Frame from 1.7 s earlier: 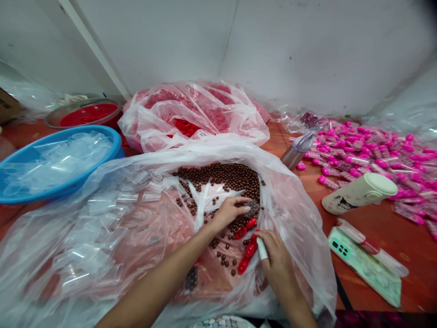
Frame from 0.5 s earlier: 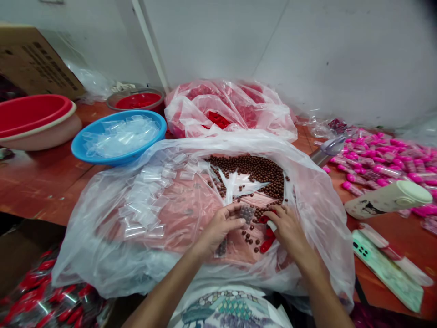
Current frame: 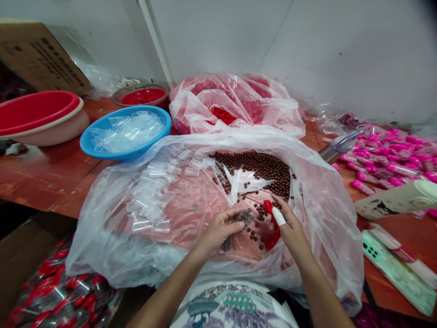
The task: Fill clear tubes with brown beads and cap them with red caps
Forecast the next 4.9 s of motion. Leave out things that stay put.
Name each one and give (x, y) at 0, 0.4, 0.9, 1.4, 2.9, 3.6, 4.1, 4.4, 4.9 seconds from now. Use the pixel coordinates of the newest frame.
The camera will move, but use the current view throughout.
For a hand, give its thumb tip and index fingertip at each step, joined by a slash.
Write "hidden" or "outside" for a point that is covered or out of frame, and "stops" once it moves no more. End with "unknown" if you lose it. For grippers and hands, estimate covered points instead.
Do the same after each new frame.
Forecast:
clear plastic tube: (244, 218) (248, 221) (245, 221) (243, 224) (238, 239) (221, 244) (226, 242) stops
red cap: (268, 206) (261, 209) (253, 213) (249, 216) (241, 226) (221, 232) (226, 228) (226, 228) hidden
clear plastic tube: hidden hidden hidden hidden hidden hidden (214, 181) (248, 197) (264, 208)
left hand: (245, 225)/(247, 209) (248, 226)/(251, 211) (249, 226)/(250, 211) (246, 228)/(246, 213) (238, 213)/(248, 216) (191, 173)/(192, 163) (218, 184)/(218, 179) (252, 200)/(253, 195) (265, 206)/(263, 200)
right hand: (274, 211)/(271, 197) (264, 216)/(259, 207) (260, 226)/(252, 208) (244, 234)/(247, 210) (236, 244)/(239, 217) (216, 253)/(216, 224) (281, 227)/(271, 216) (293, 229)/(284, 216) (295, 238)/(280, 221)

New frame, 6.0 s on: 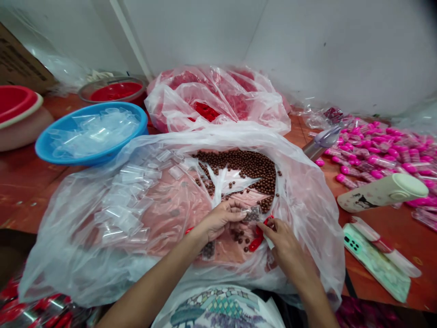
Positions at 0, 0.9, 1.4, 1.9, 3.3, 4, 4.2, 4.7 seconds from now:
clear plastic tube: (251, 215) (227, 222) (228, 229) (227, 231) (233, 241) (236, 242) (238, 240) (232, 239)
red cap: (269, 221) (248, 212) (241, 217) (233, 220) (257, 224) (245, 228) (244, 227) (237, 227)
left hand: (248, 217)/(245, 209) (226, 228)/(230, 213) (226, 231)/(231, 218) (225, 233)/(229, 221) (229, 246)/(232, 233) (233, 248)/(237, 236) (234, 245)/(238, 234) (237, 247)/(240, 238)
right hand: (282, 246)/(258, 226) (251, 215)/(249, 208) (244, 216)/(241, 208) (236, 232)/(228, 215) (256, 219)/(257, 210) (243, 221)/(243, 206) (241, 220)/(241, 207) (235, 222)/(234, 212)

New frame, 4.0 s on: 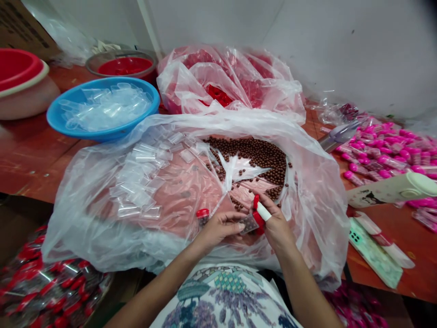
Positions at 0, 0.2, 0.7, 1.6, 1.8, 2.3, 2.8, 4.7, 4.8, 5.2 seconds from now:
clear plastic tube: (249, 223) (250, 221) (244, 221) (232, 220) (231, 221) (231, 221) (227, 228) (217, 228) stops
red cap: (257, 211) (257, 210) (250, 210) (235, 209) (234, 208) (235, 209) (228, 213) (222, 213) stops
clear plastic tube: hidden hidden hidden hidden hidden hidden hidden (265, 188) (269, 188) (279, 187)
left hand: (246, 227)/(248, 218) (247, 225)/(249, 217) (250, 228)/(251, 220) (231, 207)/(237, 214) (231, 206)/(238, 208) (222, 201)/(235, 194) (228, 207)/(240, 201) (264, 190)/(268, 191) (268, 190)/(273, 190) (278, 189)/(286, 184)
right hand: (257, 204)/(255, 191) (255, 203)/(254, 191) (248, 205)/(247, 196) (248, 214)/(240, 207) (240, 223)/(236, 207) (235, 230)/(238, 206) (234, 235)/(240, 207) (284, 231)/(265, 217) (283, 230)/(265, 216) (284, 231)/(265, 213)

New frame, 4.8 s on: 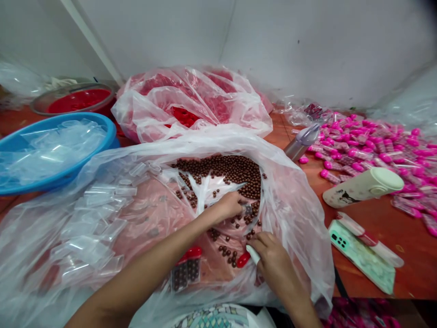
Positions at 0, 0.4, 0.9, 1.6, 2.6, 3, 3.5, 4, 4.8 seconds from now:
clear plastic tube: (246, 210) (257, 205) (250, 210) (206, 238) (215, 253) (212, 252) (213, 255) (208, 257) (199, 286)
red cap: (243, 260) (243, 260) (243, 260) (245, 257) (212, 243) (214, 239) (212, 235) (209, 240) (201, 264)
left hand: (245, 212)/(251, 211) (255, 209)/(263, 201) (252, 217)/(255, 203) (205, 258)/(207, 230) (213, 266)/(218, 243) (211, 261)/(216, 239) (212, 267)/(217, 241) (209, 266)/(211, 246) (197, 251)/(217, 249)
right hand: (266, 258)/(245, 244) (267, 258)/(245, 240) (269, 250)/(258, 236) (263, 262)/(244, 249) (219, 240)/(218, 224) (226, 236)/(217, 230) (222, 244)/(216, 237) (208, 270)/(211, 239) (206, 292)/(197, 267)

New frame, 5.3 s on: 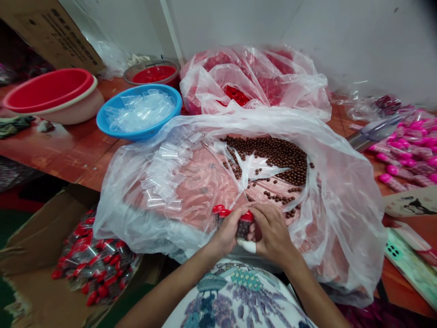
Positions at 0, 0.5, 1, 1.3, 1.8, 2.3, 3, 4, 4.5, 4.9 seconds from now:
clear plastic tube: (243, 230) (231, 228) (234, 224) (234, 222) stops
red cap: (247, 216) (232, 214) (234, 211) (236, 210) stops
clear plastic tube: hidden hidden hidden (215, 149) (262, 158) (281, 158) (251, 160) hidden hidden hidden
left hand: (247, 207)/(258, 204) (213, 187)/(218, 183) (187, 156)/(190, 158) (216, 153)/(218, 147) (261, 156)/(260, 154) (281, 156)/(278, 154) (248, 159)/(248, 155) unknown
right hand: (246, 235)/(248, 209) (232, 236)/(234, 210) (233, 235)/(233, 209) (239, 230)/(236, 209) (259, 222)/(254, 209) (268, 217)/(263, 203) (294, 182)/(289, 162) unknown

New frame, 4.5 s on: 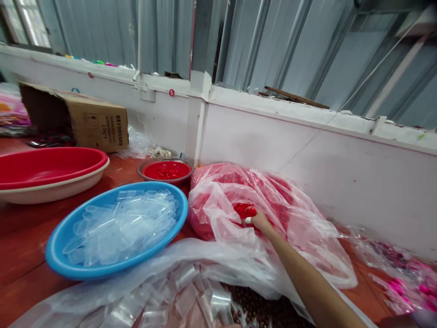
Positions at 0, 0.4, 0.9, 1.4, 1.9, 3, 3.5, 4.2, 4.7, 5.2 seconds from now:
handful of red caps: hidden (297, 222) outside outside stops

